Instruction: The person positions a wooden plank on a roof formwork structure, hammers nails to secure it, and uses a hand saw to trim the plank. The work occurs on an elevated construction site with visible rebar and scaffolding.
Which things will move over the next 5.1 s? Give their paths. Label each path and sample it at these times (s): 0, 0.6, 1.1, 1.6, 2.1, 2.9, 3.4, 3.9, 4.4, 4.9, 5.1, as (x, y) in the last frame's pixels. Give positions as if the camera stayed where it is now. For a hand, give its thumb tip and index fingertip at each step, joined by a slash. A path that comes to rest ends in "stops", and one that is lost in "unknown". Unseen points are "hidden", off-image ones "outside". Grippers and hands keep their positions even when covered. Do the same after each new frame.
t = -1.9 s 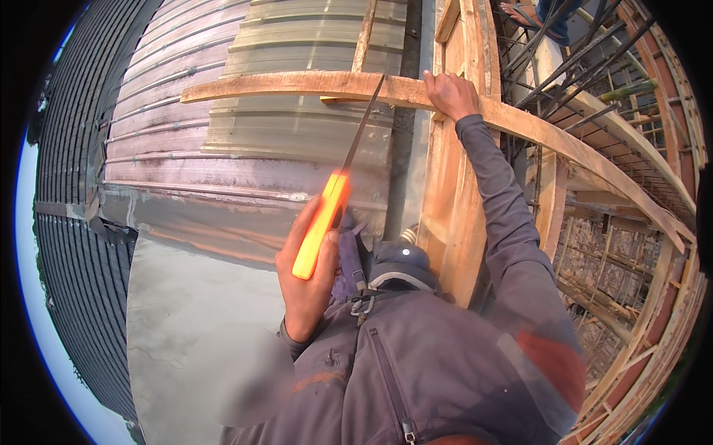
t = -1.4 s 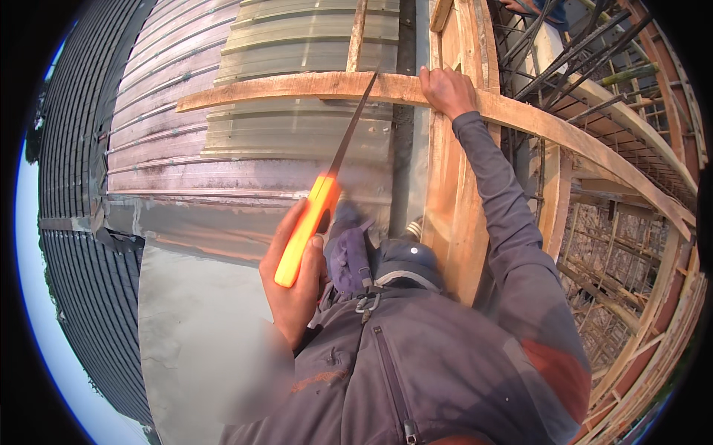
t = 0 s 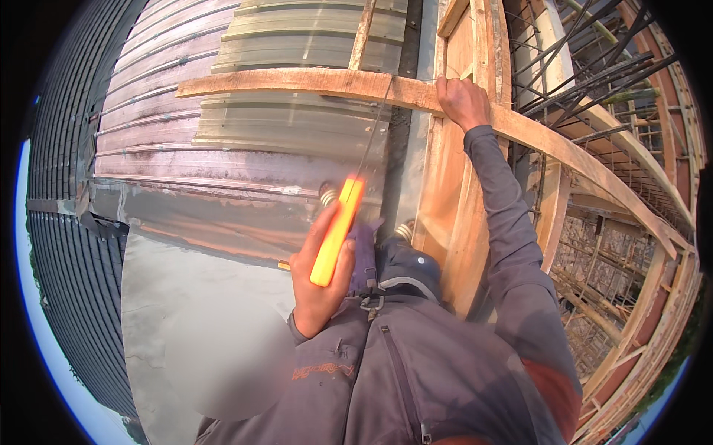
hand saw with yellow-orange handle: (351, 195) (361, 128) (353, 135) (368, 132) (370, 116) (336, 213) (381, 103) (384, 83) (378, 85) (387, 78) (342, 200)
long wooden plank: (427, 96) (426, 94) (424, 91) (431, 94) (427, 98) (434, 98) (435, 93) (438, 70) (434, 68) (439, 67) (447, 73)
left hand: (355, 219)/(342, 181) (361, 166)/(347, 136) (352, 174)/(340, 142) (363, 176)/(349, 141) (369, 161)/(355, 130) (334, 238)/(324, 201) (382, 132)/(372, 107) (385, 123)/(373, 96) (372, 134)/(360, 103) (389, 108)/(379, 80) (343, 227)/(334, 190)
right hand: (439, 76)/(449, 96) (437, 75)/(449, 94) (434, 73)/(447, 92) (443, 74)/(450, 88) (446, 79)/(450, 94) (453, 79)/(454, 93) (428, 107)/(456, 80) (430, 86)/(452, 66) (426, 88)/(451, 67) (427, 84)/(454, 63) (437, 88)/(461, 69)

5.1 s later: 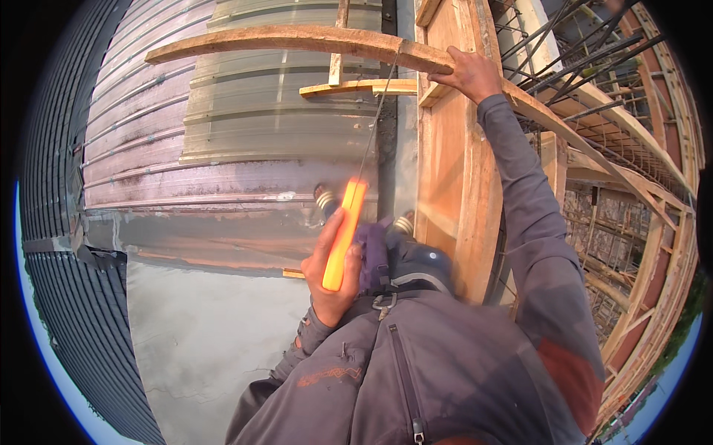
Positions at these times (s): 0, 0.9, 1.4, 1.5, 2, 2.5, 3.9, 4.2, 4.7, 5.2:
hand saw with yellow-orange handle: (353, 197) (366, 162) (361, 184) (357, 158) (358, 136) (365, 138) (349, 177) (385, 71) (380, 79) (377, 89)
left hand: (357, 224)/(345, 188) (364, 185)/(353, 153) (363, 211)/(351, 179) (361, 188)/(348, 156) (361, 162)/(352, 130) (365, 170)/(358, 137) (359, 209)/(344, 171) (390, 109)/(376, 81) (381, 115)/(369, 88) (376, 127)/(364, 97)
right hand: (430, 77)/(452, 56) (426, 77)/(452, 59) (431, 77)/(459, 61) (427, 76)/(456, 60) (427, 79)/(455, 60) (432, 76)/(460, 59) stops

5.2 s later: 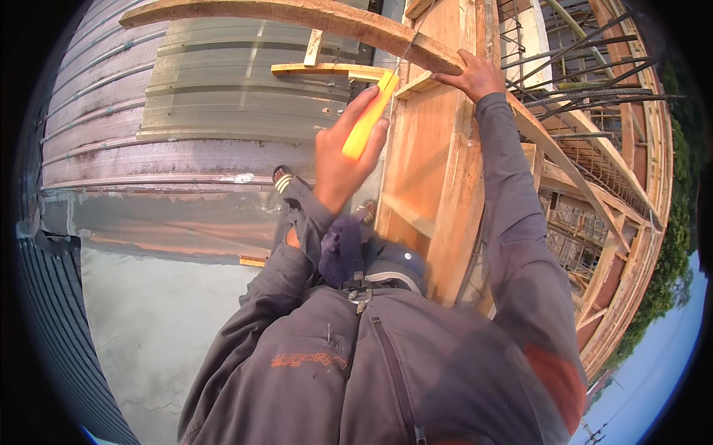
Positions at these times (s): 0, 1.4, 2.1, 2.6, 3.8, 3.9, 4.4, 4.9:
hand saw with yellow-orange handle: (387, 85) (388, 77) (401, 66) (386, 72) (361, 134) (340, 155) (350, 131) (373, 95)
left hand: (378, 124)/(371, 90) (383, 119)/(374, 86) (411, 98)/(404, 70) (375, 114)/(374, 84) (359, 168)/(357, 133) (342, 187)/(341, 152) (345, 168)/(343, 134) (364, 136)/(364, 102)
right hand: (430, 79)/(460, 67) (433, 72)/(464, 59) (437, 74)/(462, 50) (427, 74)/(456, 58) (431, 77)/(461, 64) stops

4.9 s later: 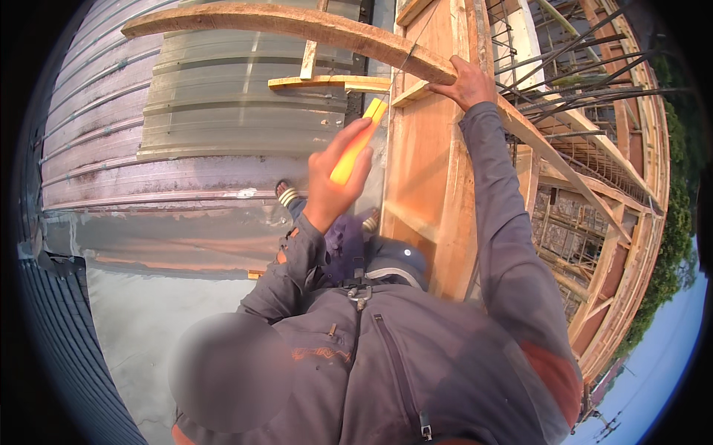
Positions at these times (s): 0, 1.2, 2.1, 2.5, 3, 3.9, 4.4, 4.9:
hand saw with yellow-orange handle: (374, 111) (387, 113) (380, 98) (393, 57) (391, 71) (394, 53) (398, 54) (390, 79)
left hand: (368, 151)/(366, 119) (386, 150)/(381, 116) (377, 134)/(370, 104) (390, 82)/(387, 58) (388, 109)/(387, 81) (394, 78)/(389, 52) (396, 80)/(393, 53) (390, 116)/(388, 88)
right hand: (425, 86)/(452, 69) (424, 85)/(451, 71) (422, 87)/(446, 71) (418, 75)/(445, 56) (422, 85)/(448, 65) (419, 76)/(450, 62) (426, 73)/(452, 52) (432, 76)/(458, 57)

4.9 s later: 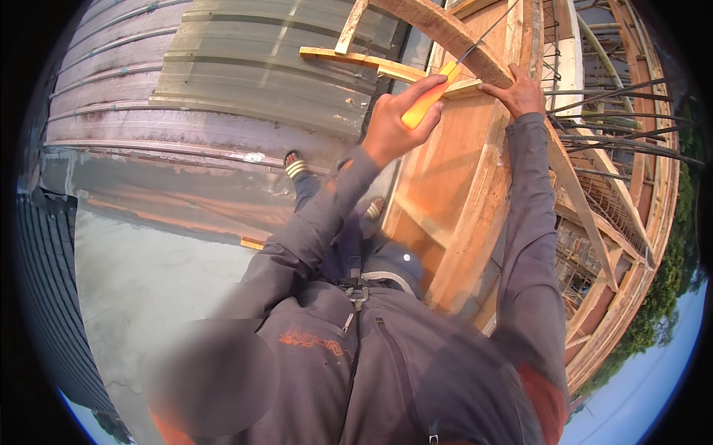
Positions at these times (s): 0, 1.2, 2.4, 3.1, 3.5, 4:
hand saw with yellow-orange handle: (448, 73) (385, 153) (461, 50) (376, 162) (402, 132) (390, 152)
long wooden plank: (500, 75) (483, 75) (484, 68) (494, 79) (495, 79) (500, 78)
left hand: (438, 110)/(444, 82) (365, 197)/(371, 156) (458, 71)/(458, 49) (353, 205)/(364, 172) (386, 174)/(392, 141) (373, 195)/(381, 161)
right hand: (480, 83)/(508, 72) (468, 87)/(497, 69) (467, 78)/(495, 66) (476, 89)/(505, 83) stops

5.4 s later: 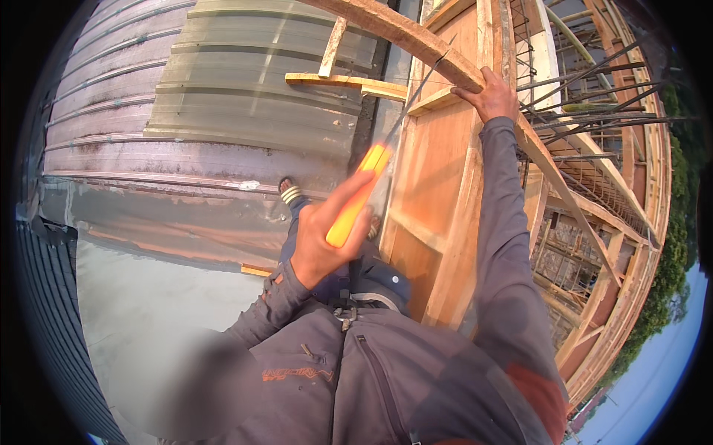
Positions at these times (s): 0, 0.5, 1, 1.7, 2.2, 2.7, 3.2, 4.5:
hand saw with yellow-orange handle: (374, 161) (361, 182) (360, 177) (426, 66) (421, 77) (417, 92) (392, 131) (421, 67)
left hand: (367, 210)/(369, 175) (353, 226)/(355, 194) (351, 224)/(354, 188) (424, 88)/(422, 62) (420, 109)/(420, 80) (411, 127)/(414, 99) (387, 177)/(390, 142) (420, 93)/(420, 67)

